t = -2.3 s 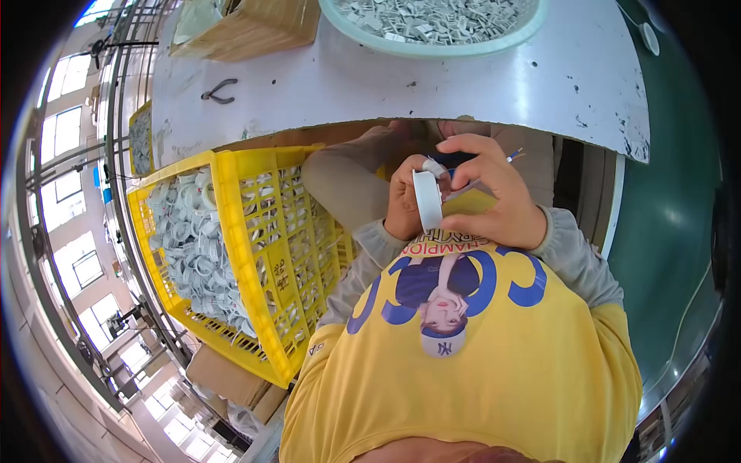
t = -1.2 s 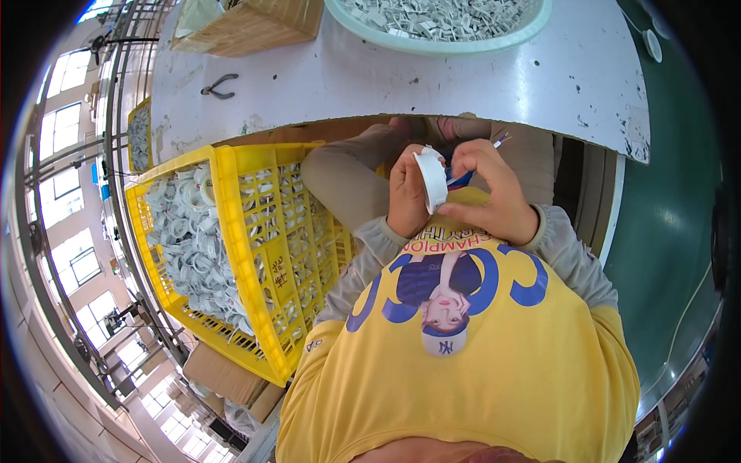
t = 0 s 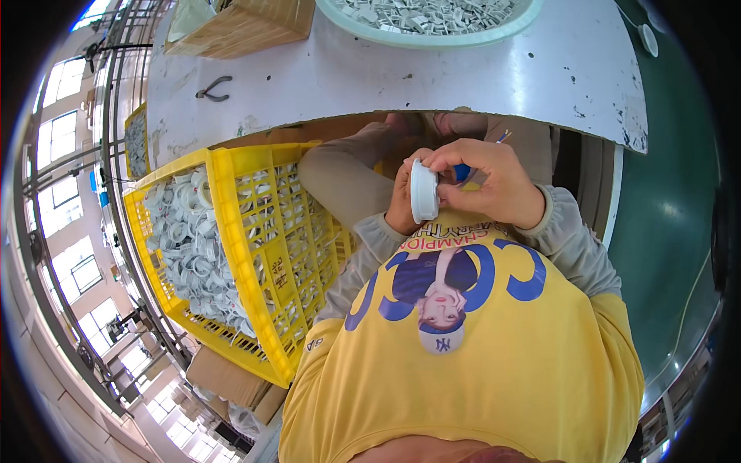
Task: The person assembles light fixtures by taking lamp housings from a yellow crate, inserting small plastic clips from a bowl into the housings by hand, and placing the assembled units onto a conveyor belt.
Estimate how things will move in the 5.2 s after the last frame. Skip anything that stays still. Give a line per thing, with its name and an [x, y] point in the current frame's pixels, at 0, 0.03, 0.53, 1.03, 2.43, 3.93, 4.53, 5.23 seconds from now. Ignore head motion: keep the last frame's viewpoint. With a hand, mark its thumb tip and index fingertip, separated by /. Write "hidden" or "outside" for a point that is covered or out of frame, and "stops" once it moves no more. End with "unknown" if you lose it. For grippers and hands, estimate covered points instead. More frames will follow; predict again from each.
white round lamp housing with wire: [424, 191] [425, 191] [408, 186] [375, 216] hidden hidden hidden hidden
left hand: [404, 153]/[419, 160] [403, 152]/[412, 159] [390, 154]/[426, 161] [396, 145]/[433, 152] [465, 186]/[468, 185] [456, 182]/[465, 184] [457, 184]/[464, 190] [451, 177]/[466, 182]
right hand: [447, 191]/[439, 168] [447, 190]/[440, 168] [452, 183]/[458, 155] [450, 201]/[447, 190] [468, 165]/[469, 166] [464, 165]/[463, 167] [474, 185]/[462, 176] [468, 191]/[457, 169]

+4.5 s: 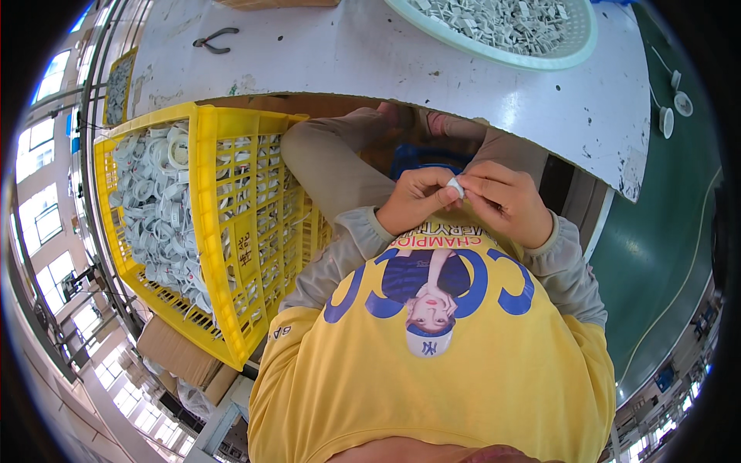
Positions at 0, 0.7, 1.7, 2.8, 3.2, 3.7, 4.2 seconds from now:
white round lamp housing with wire: [666, 122] [666, 122] [666, 122] [666, 122] [666, 122] [665, 133] [685, 169]
left hand: [455, 192]/[459, 198] [452, 184]/[464, 192] [440, 172]/[463, 180] [428, 170]/[443, 179] [445, 161]/[458, 164] [466, 177]/[469, 188] [467, 185]/[471, 196]
right hand: [474, 196]/[464, 185] [465, 201]/[460, 178] [461, 186]/[459, 165] [460, 184]/[456, 184] [492, 196]/[493, 172] [656, 135]/[681, 137] [668, 170]/[701, 170]

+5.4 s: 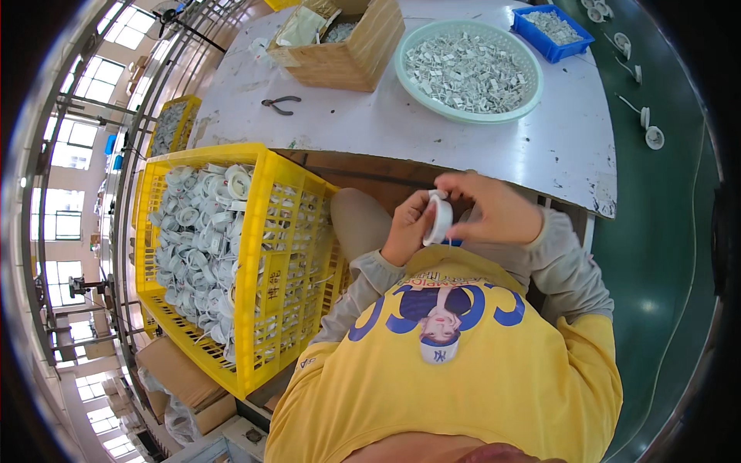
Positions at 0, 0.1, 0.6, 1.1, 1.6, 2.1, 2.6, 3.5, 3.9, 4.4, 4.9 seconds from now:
white round lamp housing with wire: [438, 219] [412, 208] [374, 209] [422, 211] [429, 203] [449, 223] [451, 214] [449, 214] [463, 223] stops
small white plastic clip: hidden hidden hidden [460, 122] [471, 167] [465, 193] [474, 202] [473, 201] hidden hidden hidden
left hand: [438, 207]/[442, 196] [421, 202]/[428, 187] [385, 208]/[401, 190] [418, 210]/[416, 196] [425, 203]/[424, 181] [447, 221]/[453, 205] [447, 216]/[453, 203] [445, 205]/[448, 191] [462, 215]/[464, 196] [461, 216]/[461, 200] [461, 214]/[458, 202]
right hand: [457, 238]/[444, 184] [468, 175]/[460, 133] [470, 84]/[465, 76] [468, 131]/[464, 114] [481, 171]/[477, 163] [470, 200]/[461, 183] [472, 210]/[466, 196] [479, 205]/[474, 200] [474, 208]/[469, 197] stops

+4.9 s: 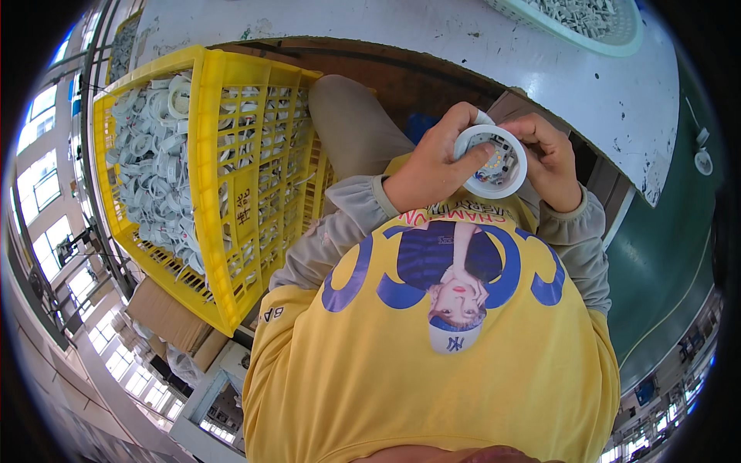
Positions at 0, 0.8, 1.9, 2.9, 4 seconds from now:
white round lamp housing with wire: [490, 161] [488, 167] [483, 174] [484, 172] [450, 150]
left hand: [492, 151]/[490, 130] [484, 156]/[485, 138] [483, 147]/[473, 151] [480, 148]/[479, 150] [420, 114]/[467, 120]
right hand: [509, 143]/[502, 131] [500, 159]/[501, 153] [497, 164]/[498, 158] [495, 164]/[497, 161] [467, 177]/[471, 138]

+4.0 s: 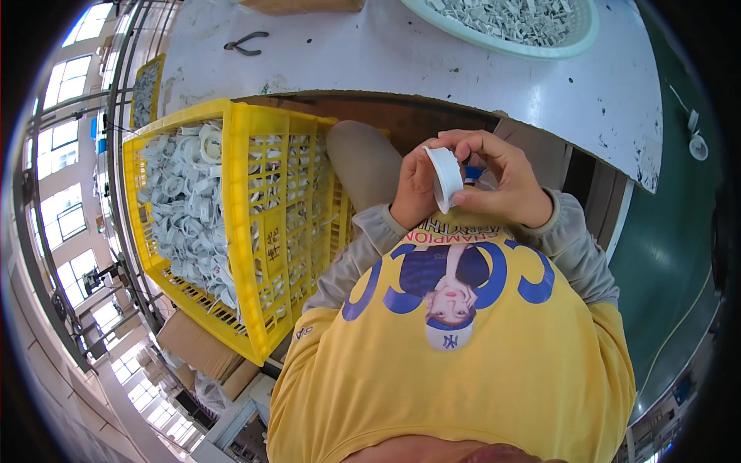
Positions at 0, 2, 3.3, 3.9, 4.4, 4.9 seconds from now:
white round lamp housing with wire: [698, 147] [629, 145] [435, 167] [441, 162] [454, 188] [467, 190]
small white plastic clip: hidden hidden hidden [506, 83] [480, 136] hidden
left hand: [415, 150]/[458, 149] [444, 125]/[452, 117] [429, 154]/[434, 157] [436, 151]/[439, 153] [452, 173]/[456, 168] [467, 176]/[470, 174]
right hand: [461, 198]/[460, 163] [631, 176]/[646, 124] [497, 24]/[482, 14] [517, 91]/[513, 77] [494, 135]/[491, 129] [480, 153]/[482, 154]

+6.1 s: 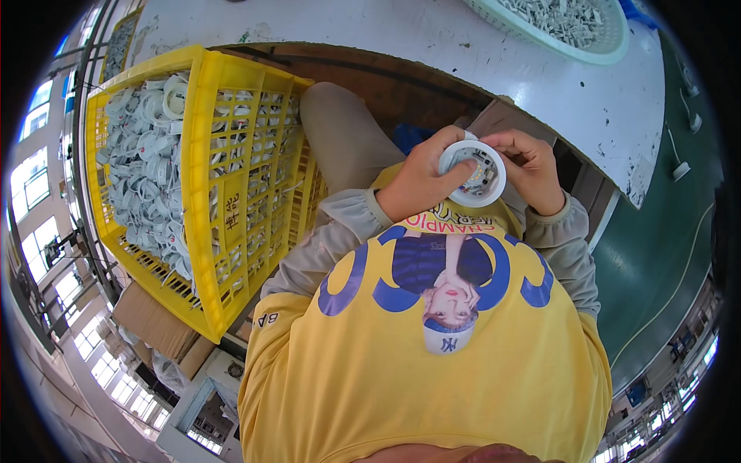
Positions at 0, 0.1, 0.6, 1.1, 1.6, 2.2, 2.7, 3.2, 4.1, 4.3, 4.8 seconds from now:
white round lamp housing with wire: [472, 174] [473, 175] [475, 179] [476, 190] [479, 195] [478, 196] [474, 203] [473, 207] [477, 211] stops
left hand: [473, 168]/[475, 147] [474, 168]/[474, 148] [476, 171]/[475, 154] [479, 182]/[476, 164] [480, 189]/[479, 171] [480, 179]/[473, 178] [478, 177]/[466, 180] [477, 179]/[470, 183] [481, 187]/[473, 189] [481, 191]/[473, 191] [479, 194]/[470, 193]
right hand: [491, 155]/[482, 144] [491, 155]/[483, 146] [495, 164]/[484, 152] [493, 173]/[486, 169] [501, 184]/[490, 176] [490, 187]/[491, 182] [487, 191]/[490, 188] [486, 197]/[501, 193] [489, 203]/[502, 196] [487, 207]/[504, 200] [486, 210]/[503, 202]

